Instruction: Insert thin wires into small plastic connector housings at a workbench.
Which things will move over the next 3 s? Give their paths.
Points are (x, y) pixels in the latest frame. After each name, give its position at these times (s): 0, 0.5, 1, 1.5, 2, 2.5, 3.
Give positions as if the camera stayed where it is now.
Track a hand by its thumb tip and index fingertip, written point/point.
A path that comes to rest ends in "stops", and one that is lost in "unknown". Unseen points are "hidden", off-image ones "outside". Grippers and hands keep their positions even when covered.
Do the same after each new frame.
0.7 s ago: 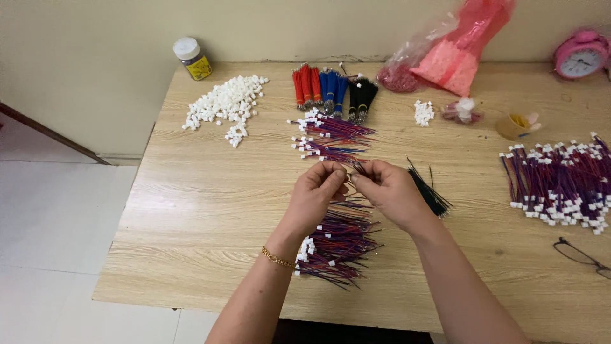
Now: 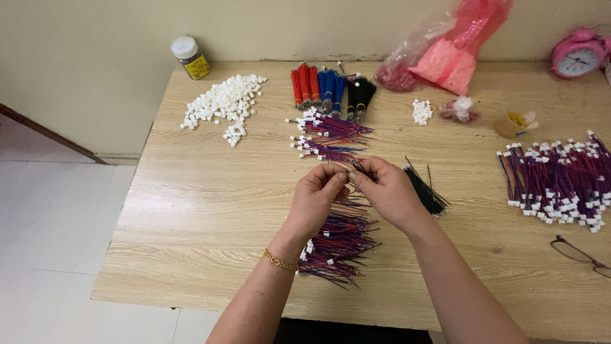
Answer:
left hand: (343, 175)/(344, 174) (333, 172)/(336, 169) (335, 174)/(338, 169) (336, 174)/(336, 167) stops

